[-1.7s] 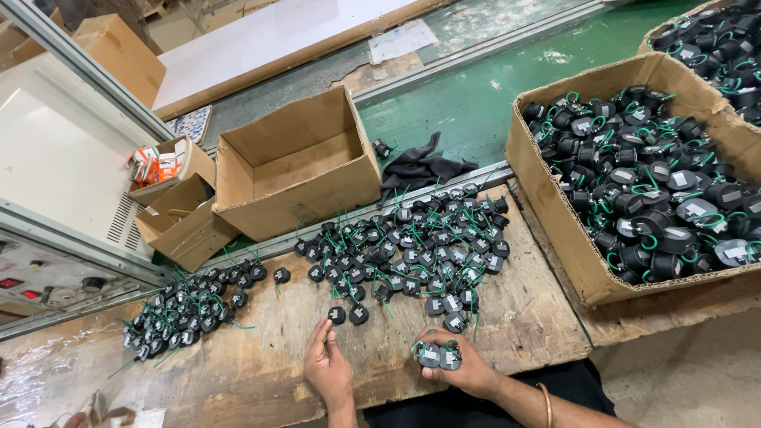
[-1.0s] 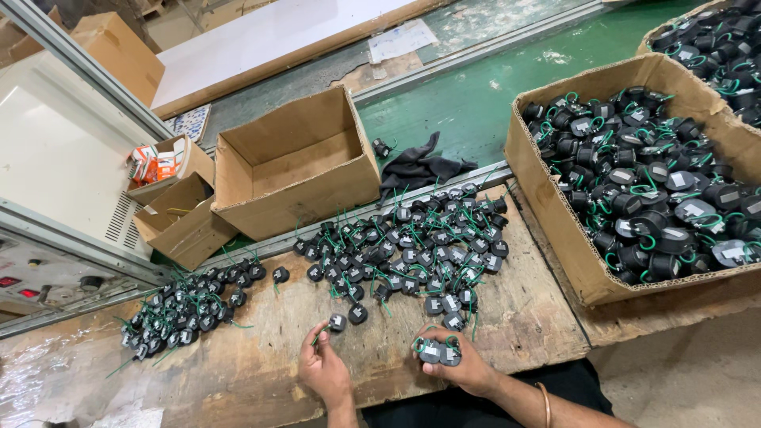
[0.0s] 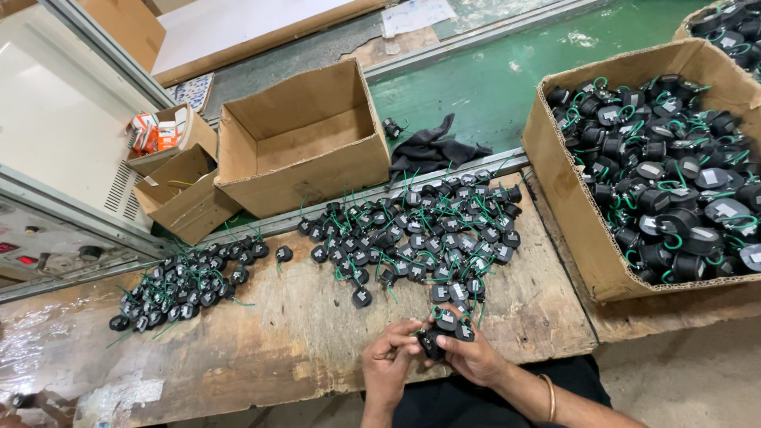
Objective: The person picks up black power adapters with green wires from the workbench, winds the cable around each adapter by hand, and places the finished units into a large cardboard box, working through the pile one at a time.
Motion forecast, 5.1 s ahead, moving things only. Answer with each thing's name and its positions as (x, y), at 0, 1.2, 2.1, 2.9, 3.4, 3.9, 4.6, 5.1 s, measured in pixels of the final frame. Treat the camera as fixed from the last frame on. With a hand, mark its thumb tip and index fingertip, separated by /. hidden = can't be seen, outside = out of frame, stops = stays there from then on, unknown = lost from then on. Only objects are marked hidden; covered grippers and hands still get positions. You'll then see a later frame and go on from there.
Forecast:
bunch of black adapters with green wires: (454, 325) (452, 319) (454, 319) (455, 324) (446, 344) (458, 324) (715, 261) hidden
black adapter with green wire: (430, 344) (429, 332) (434, 322) (434, 325) (427, 337) (438, 325) hidden hidden
black adapter with green wire: (361, 297) (371, 328) (430, 341) (426, 349) (419, 353) (431, 345) hidden hidden
left hand: (417, 344)/(414, 339) (377, 329)/(368, 317) (424, 336)/(421, 325) (414, 333)/(411, 325) (417, 339)/(401, 339) (372, 312)/(367, 306) (377, 316)/(372, 309) (380, 314)/(375, 307)
right hand: (437, 337)/(428, 312) (443, 330)/(427, 304) (440, 336)/(429, 305) (434, 348)/(430, 306) (416, 365)/(422, 318) (440, 339)/(433, 299) (666, 266)/(707, 238) unknown

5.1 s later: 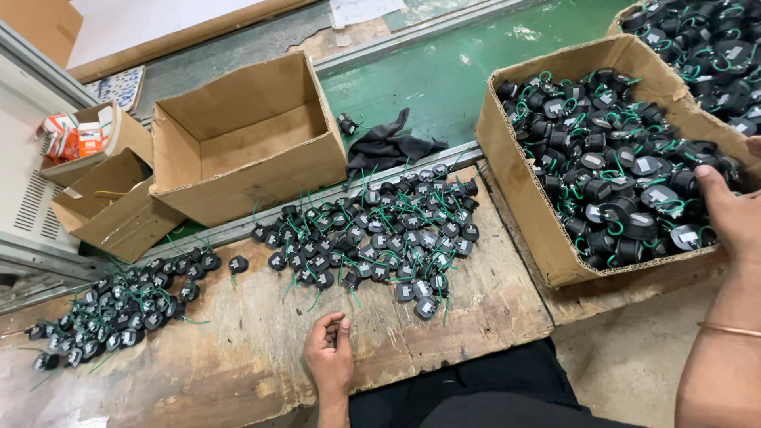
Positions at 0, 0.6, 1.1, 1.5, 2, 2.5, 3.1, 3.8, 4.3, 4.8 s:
black adapter with green wire: hidden hidden hidden hidden hidden hidden hidden hidden (331, 324) (409, 341)
left hand: (346, 318)/(341, 311) (342, 315)/(334, 305) (467, 376)/(470, 363) (469, 348)/(469, 322) (486, 358)/(489, 323) (475, 411)/(485, 365) (465, 413)/(479, 375) (331, 316)/(310, 301) (333, 315)/(330, 311) (388, 325)/(382, 313)

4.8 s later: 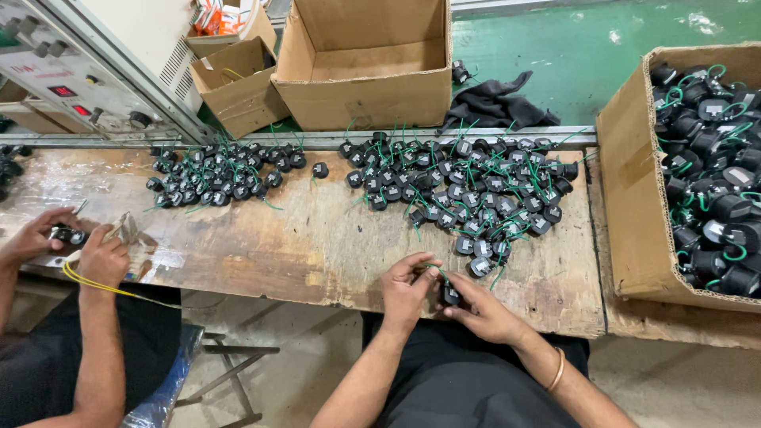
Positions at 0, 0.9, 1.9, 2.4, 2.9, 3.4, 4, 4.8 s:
black adapter with green wire: (451, 292) (452, 309) (454, 303) (455, 307) (463, 300) hidden hidden hidden
black adapter with green wire: hidden (378, 202) (378, 202) (378, 202) (370, 220) (457, 299) (458, 307) (451, 315)
left hand: (435, 271)/(434, 259) (436, 285)/(429, 275) (449, 290)/(449, 284) (415, 268)/(404, 261) (367, 210)/(365, 204) (449, 277)/(455, 271) (429, 280)/(418, 272) (223, 137)/(182, 127)
right hand: (442, 310)/(434, 269) (441, 318)/(442, 297) (442, 318)/(445, 294) (440, 317)/(442, 301) (446, 301)/(438, 286) (447, 313)/(449, 281) (446, 315)/(453, 295) (439, 328)/(443, 306)

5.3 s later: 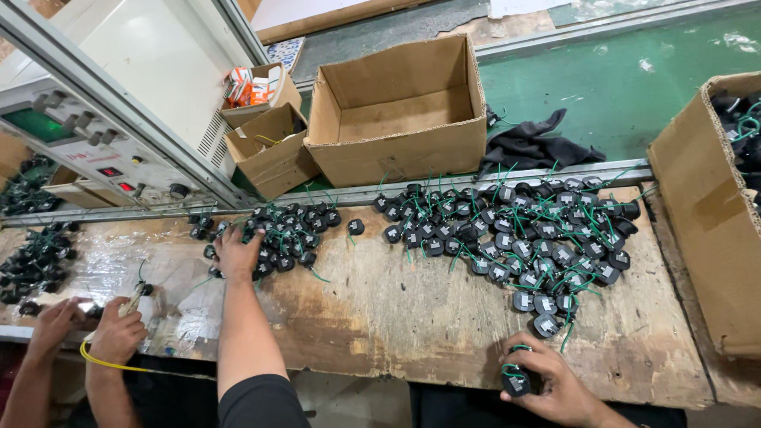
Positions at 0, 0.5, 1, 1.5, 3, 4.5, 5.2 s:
black adapter with green wire: (516, 380) (503, 392) (499, 393) (506, 395) (503, 396) (545, 383) (541, 382)
pile of black adapters with green wires: (271, 240) (363, 261) (436, 299) hidden hidden hidden hidden
black adapter with green wire: hidden hidden hidden hidden (350, 285) (525, 376) (518, 369)
left hand: (274, 217)/(243, 204) (371, 235)/(345, 210) (446, 253)/(416, 231) (384, 240)/(361, 224) (368, 269)/(348, 243) (529, 357)/(541, 351) (524, 375)/(514, 367)
right hand: (503, 399)/(504, 371) (490, 410)/(492, 383) (488, 410)/(483, 382) (498, 410)/(494, 386) (492, 411)/(489, 385) (506, 391)/(510, 349) (505, 385)/(503, 358)

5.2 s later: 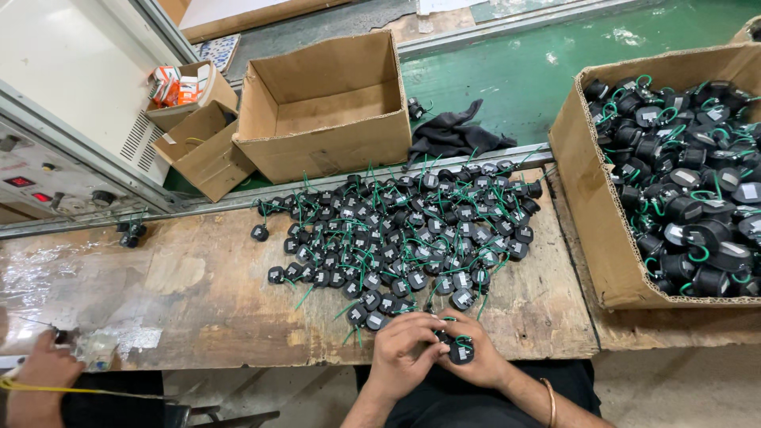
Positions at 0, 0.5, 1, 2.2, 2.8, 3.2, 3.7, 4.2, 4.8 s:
black adapter with green wire: (461, 351) (460, 355) (461, 355) (489, 323) (485, 325) (484, 328) (475, 344) stops
black adapter with green wire: (441, 341) (437, 350) (436, 349) (474, 316) (466, 312) (466, 315) (456, 332) stops
black adapter with green wire: (357, 315) (357, 315) hidden (354, 315) (434, 341) (444, 330) (437, 342) stops
left hand: (444, 346)/(434, 339) (436, 338)/(427, 329) (396, 306)/(392, 296) (343, 321)/(337, 306) (421, 322)/(409, 306) (431, 332)/(435, 321) (434, 334)/(423, 331) (346, 324)/(330, 313) (355, 310)/(327, 291)
right hand: (433, 358)/(432, 333) (432, 365)/(430, 339) (431, 365)/(424, 341) (473, 331)/(460, 309) (468, 336)/(452, 309) (457, 338)/(452, 310) (445, 356)/(441, 330) stops

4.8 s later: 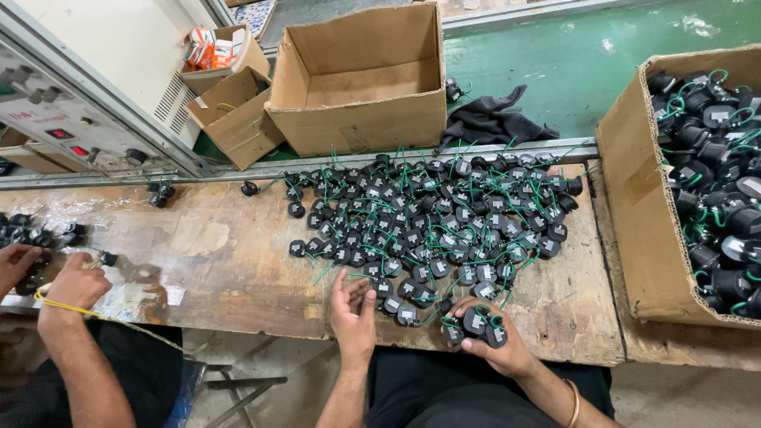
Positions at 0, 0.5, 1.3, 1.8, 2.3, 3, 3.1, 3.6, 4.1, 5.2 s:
black adapter with green wire: (495, 335) (511, 314) (507, 322) (500, 332) (505, 319) (490, 329) (486, 331) (498, 320) (495, 329) (499, 330)
black adapter with green wire: (474, 321) (495, 298) (495, 300) (487, 314) (492, 299) (474, 304) (471, 307) (483, 301) (477, 310) (484, 310)
black adapter with green wire: (453, 332) (471, 312) hidden hidden hidden hidden hidden hidden hidden hidden
black adapter with green wire: (383, 288) (382, 286) (472, 318) (461, 330) (465, 327) hidden hidden hidden hidden hidden
black adapter with green wire: (392, 304) (392, 304) (392, 304) (392, 304) (388, 301) (448, 315) (455, 323) (467, 325) (465, 335) (455, 343)
left hand: (372, 291)/(346, 269) (370, 286)/(363, 282) (458, 316)/(460, 306) (456, 323)/(446, 319) (378, 315)/(371, 302) (429, 316)/(432, 303) (450, 313)/(457, 300) (461, 322)/(467, 311) (464, 324)/(458, 321) (420, 323)/(416, 305)
right hand: (464, 345)/(458, 319) (488, 318)/(479, 292) (479, 331)/(480, 293) (468, 345)/(472, 307) (481, 328)/(474, 289) (474, 341)/(459, 284) (469, 344)/(456, 287) (483, 329)/(464, 281) (477, 340)/(460, 288) (484, 344)/(465, 293)

